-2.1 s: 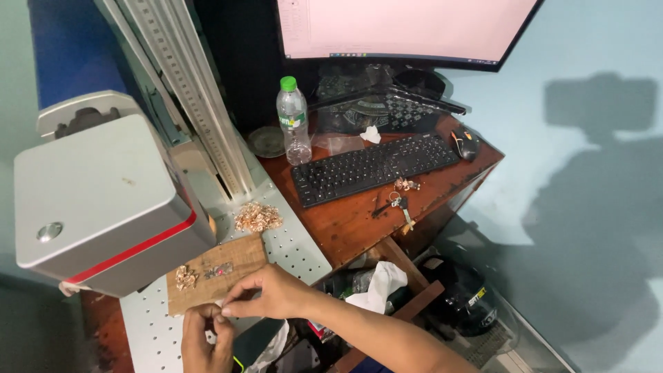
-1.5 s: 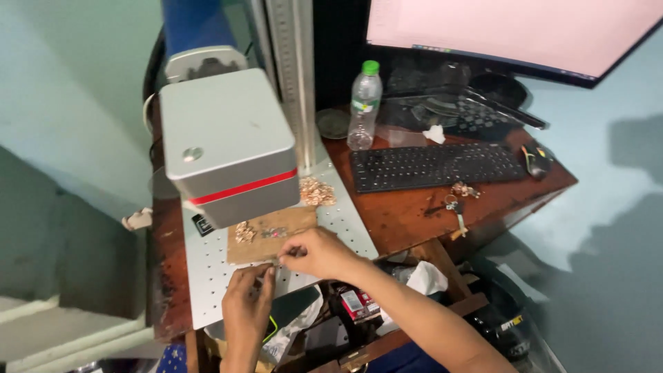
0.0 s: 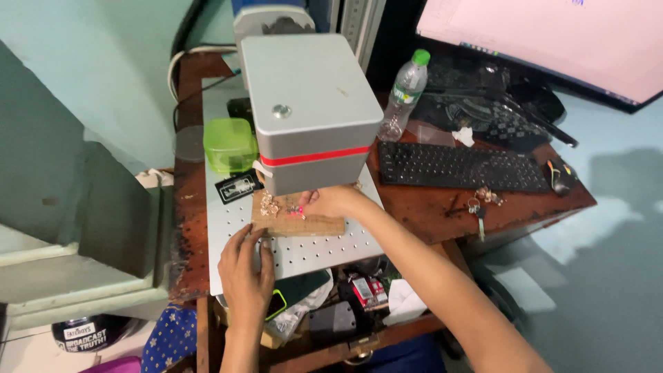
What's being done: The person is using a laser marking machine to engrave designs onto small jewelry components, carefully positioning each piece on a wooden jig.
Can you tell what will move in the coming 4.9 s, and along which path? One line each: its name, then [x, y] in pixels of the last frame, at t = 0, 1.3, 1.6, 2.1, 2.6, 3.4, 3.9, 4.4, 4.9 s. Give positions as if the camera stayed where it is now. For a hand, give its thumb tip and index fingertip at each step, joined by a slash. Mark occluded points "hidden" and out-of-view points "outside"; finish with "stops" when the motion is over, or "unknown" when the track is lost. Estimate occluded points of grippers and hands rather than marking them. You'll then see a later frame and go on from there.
left hand: [265, 245]/[263, 230] [260, 245]/[254, 229] [267, 245]/[260, 229] [261, 250]/[252, 234] [279, 244]/[249, 221] [272, 242]/[253, 222] [265, 241]/[253, 225] stops

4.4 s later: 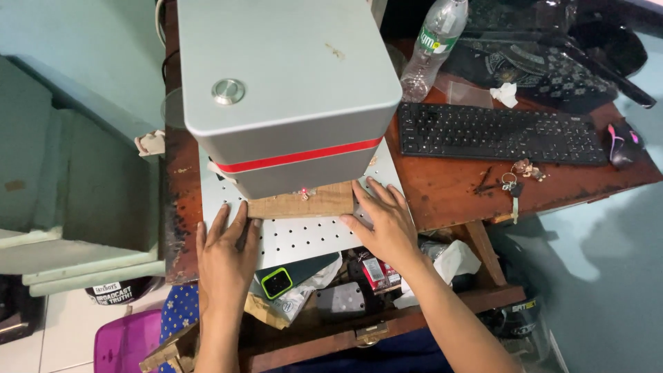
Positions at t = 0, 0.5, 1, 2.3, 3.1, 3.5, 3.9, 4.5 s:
right hand: [342, 219]/[354, 182] [344, 217]/[353, 180] [346, 215]/[355, 184] [347, 215]/[355, 183] [345, 213]/[354, 179] [347, 214]/[355, 181] [348, 217]/[360, 174] [303, 199]/[303, 194]

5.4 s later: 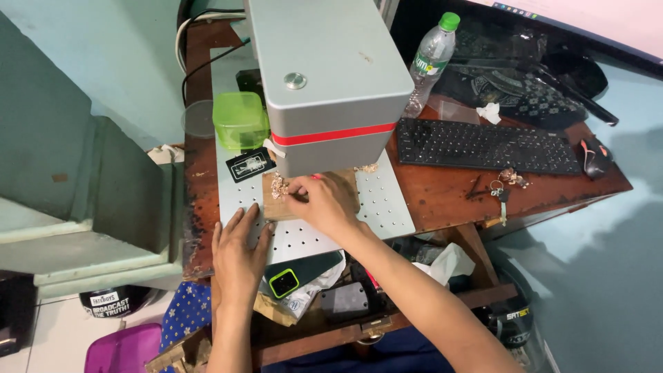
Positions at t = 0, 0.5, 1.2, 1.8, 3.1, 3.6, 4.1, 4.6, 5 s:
small rose-gold jewelry piece: [286, 193] [296, 185] [290, 235] [293, 237] [310, 214] [309, 224] [302, 230] [306, 242] [301, 237]
left hand: [273, 227]/[257, 207] [266, 228]/[255, 207] [288, 241]/[290, 235] [290, 244]/[292, 237] [296, 240]/[292, 223] [277, 230]/[280, 218] [302, 243]/[294, 222] [303, 249]/[310, 239] [302, 246]/[304, 232]
right hand: [287, 198]/[292, 192] [300, 191]/[298, 189] [299, 238]/[291, 236] [297, 240]/[292, 230] [309, 212]/[308, 212] [316, 228]/[307, 219] [310, 230]/[305, 226] [305, 251]/[306, 238] [306, 236]/[300, 227]

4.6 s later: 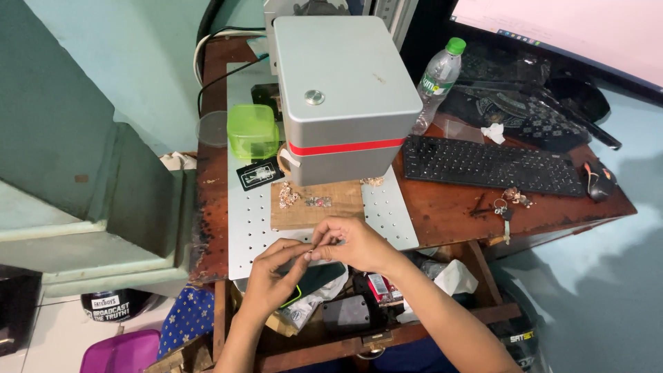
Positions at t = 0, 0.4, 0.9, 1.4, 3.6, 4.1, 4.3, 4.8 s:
small rose-gold jewelry piece: [312, 251] [308, 246] [302, 240] [300, 238] [316, 202] [319, 208] stops
left hand: [309, 258]/[316, 248] [308, 254]/[310, 241] [293, 245]/[294, 246] [298, 245]/[299, 239] [285, 238]/[287, 224] [281, 241]/[272, 223] [279, 234]/[264, 213] [280, 234]/[271, 217]
right hand: [311, 259]/[313, 247] [312, 245]/[307, 236] [306, 247]/[301, 242] [304, 241]/[301, 241] [318, 195]/[315, 203] [346, 200]/[342, 187] [361, 224]/[369, 193] [363, 226]/[368, 200]

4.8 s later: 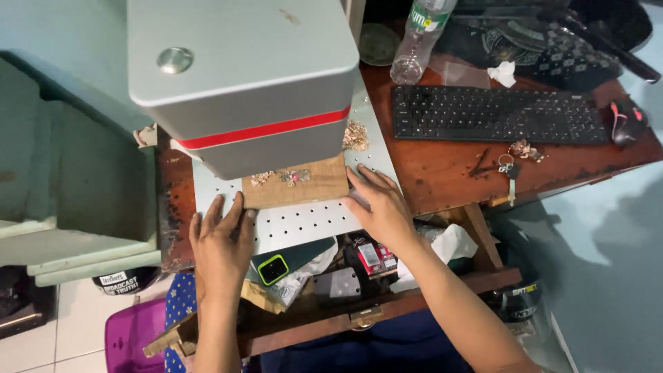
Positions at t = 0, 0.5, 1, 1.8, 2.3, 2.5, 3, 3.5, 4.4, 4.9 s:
right hand: [343, 200]/[348, 169] [347, 200]/[351, 170] [349, 200]/[352, 170] [349, 199]/[352, 169] [350, 199]/[352, 168] [350, 199]/[352, 168] [349, 198]/[351, 168] [349, 199]/[352, 168] [301, 171]/[299, 172] [266, 181]/[261, 162]

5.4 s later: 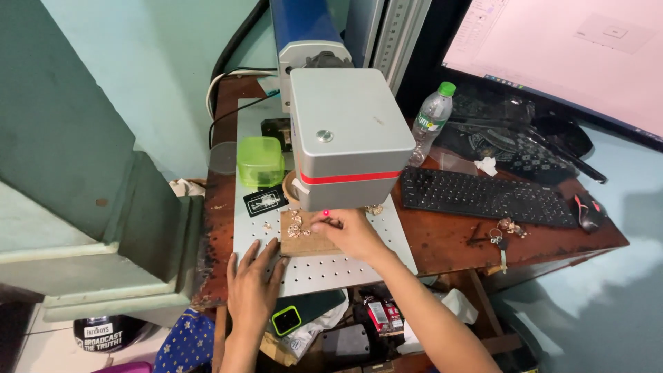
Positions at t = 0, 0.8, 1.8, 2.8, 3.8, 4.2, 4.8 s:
small rose-gold jewelry piece: [310, 229] [345, 232] [328, 266] [325, 232] stops
left hand: [285, 261]/[275, 240] [268, 230]/[264, 227] [321, 266]/[303, 253] [278, 254]/[270, 239] [276, 255]/[273, 243] [276, 257]/[273, 247] [293, 262]/[273, 238]
right hand: [314, 227]/[309, 225] [345, 234]/[341, 228] [332, 268]/[331, 265] [330, 237]/[327, 241] [328, 231]/[328, 233] [323, 236]/[326, 234] [369, 244]/[375, 217]

